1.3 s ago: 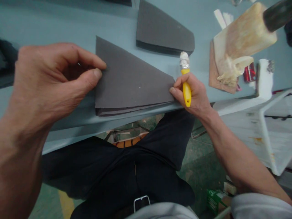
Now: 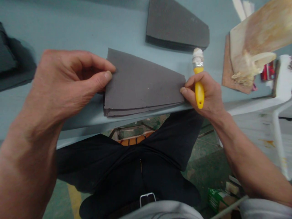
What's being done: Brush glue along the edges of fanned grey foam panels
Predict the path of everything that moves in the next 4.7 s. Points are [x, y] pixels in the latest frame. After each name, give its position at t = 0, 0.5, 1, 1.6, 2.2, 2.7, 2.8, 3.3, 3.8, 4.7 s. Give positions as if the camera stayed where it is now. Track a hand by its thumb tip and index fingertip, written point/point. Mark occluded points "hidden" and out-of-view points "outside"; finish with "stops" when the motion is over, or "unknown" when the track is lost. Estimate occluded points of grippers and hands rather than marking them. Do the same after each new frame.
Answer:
left hand: [113, 73]/[112, 67] [112, 79]/[115, 72] [112, 78]/[116, 74] [110, 78]/[116, 74] [109, 81]/[117, 76] [109, 80]/[111, 74] [104, 74]/[106, 69] [161, 75]/[157, 49] [156, 75]/[151, 53] [163, 83]/[155, 56]

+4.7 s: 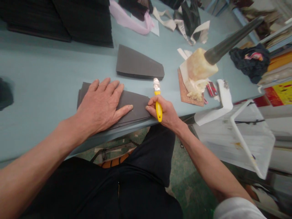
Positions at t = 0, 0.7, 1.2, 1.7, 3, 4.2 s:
yellow-handled glue brush: [158, 100] [159, 100] [158, 84] [140, 86] [148, 129] [137, 105]
left hand: [132, 105]/[126, 85] [130, 104]/[122, 86] [130, 104]/[123, 86] [127, 104]/[124, 87] [125, 99]/[124, 88] [123, 101]/[122, 90]
right hand: [145, 108]/[150, 107] [147, 107]/[151, 106] [139, 89]/[142, 92] [127, 90]/[129, 92] [130, 142]/[130, 137] [120, 116]/[124, 105]

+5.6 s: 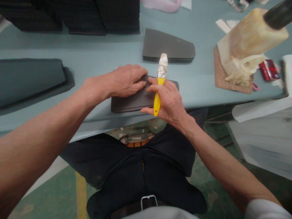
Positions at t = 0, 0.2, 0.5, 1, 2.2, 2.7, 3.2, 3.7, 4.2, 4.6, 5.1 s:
yellow-handled glue brush: [160, 85] [160, 85] [161, 84] [159, 86] [154, 76] [154, 77] [148, 79] [149, 76] [149, 79] [148, 80] [147, 81]
right hand: [139, 111]/[146, 92] [138, 110]/[146, 92] [138, 110]/[146, 91] [137, 111]/[145, 92] [145, 83]/[141, 78] [144, 82]/[142, 79] [141, 86]/[136, 84] [146, 85]/[138, 84] [143, 83]/[138, 85] [142, 85]/[138, 85] [140, 86]/[135, 81]

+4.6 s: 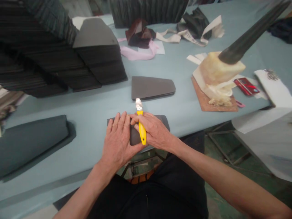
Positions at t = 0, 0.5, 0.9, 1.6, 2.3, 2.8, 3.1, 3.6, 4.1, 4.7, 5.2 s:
left hand: [146, 140]/[130, 117] [146, 151]/[134, 126] [149, 157]/[143, 133] [115, 149]/[104, 133] [118, 141]/[104, 127] [115, 142]/[106, 131] [117, 143]/[106, 132] [118, 143]/[107, 131] [119, 145]/[109, 131] [117, 147]/[108, 134] [118, 147]/[113, 135]
right hand: [136, 127]/[132, 128] [135, 127]/[130, 123] [136, 127]/[130, 124] [133, 129]/[129, 126] [130, 129]/[127, 125] [133, 129]/[131, 125] [134, 129]/[132, 126] stops

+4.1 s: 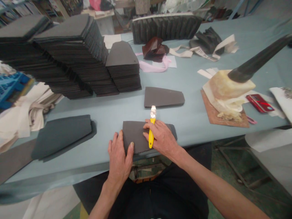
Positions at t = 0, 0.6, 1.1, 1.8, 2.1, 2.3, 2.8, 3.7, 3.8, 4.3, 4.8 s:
left hand: [130, 144]/[122, 131] [129, 146]/[122, 134] [130, 146]/[126, 135] [130, 147]/[127, 135] stops

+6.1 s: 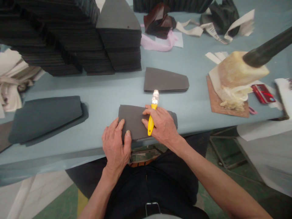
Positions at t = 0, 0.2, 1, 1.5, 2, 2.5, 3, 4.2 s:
red-brown leather piece with dark grey backing: [47, 117] [47, 117] [47, 117] [47, 117] [45, 117] [47, 117] [44, 119] outside
left hand: [127, 132]/[124, 120] [127, 133]/[124, 121] [112, 132]/[109, 122] [66, 121]/[57, 110] [64, 119]/[60, 113] [58, 118]/[59, 117] [60, 121]/[61, 115] outside

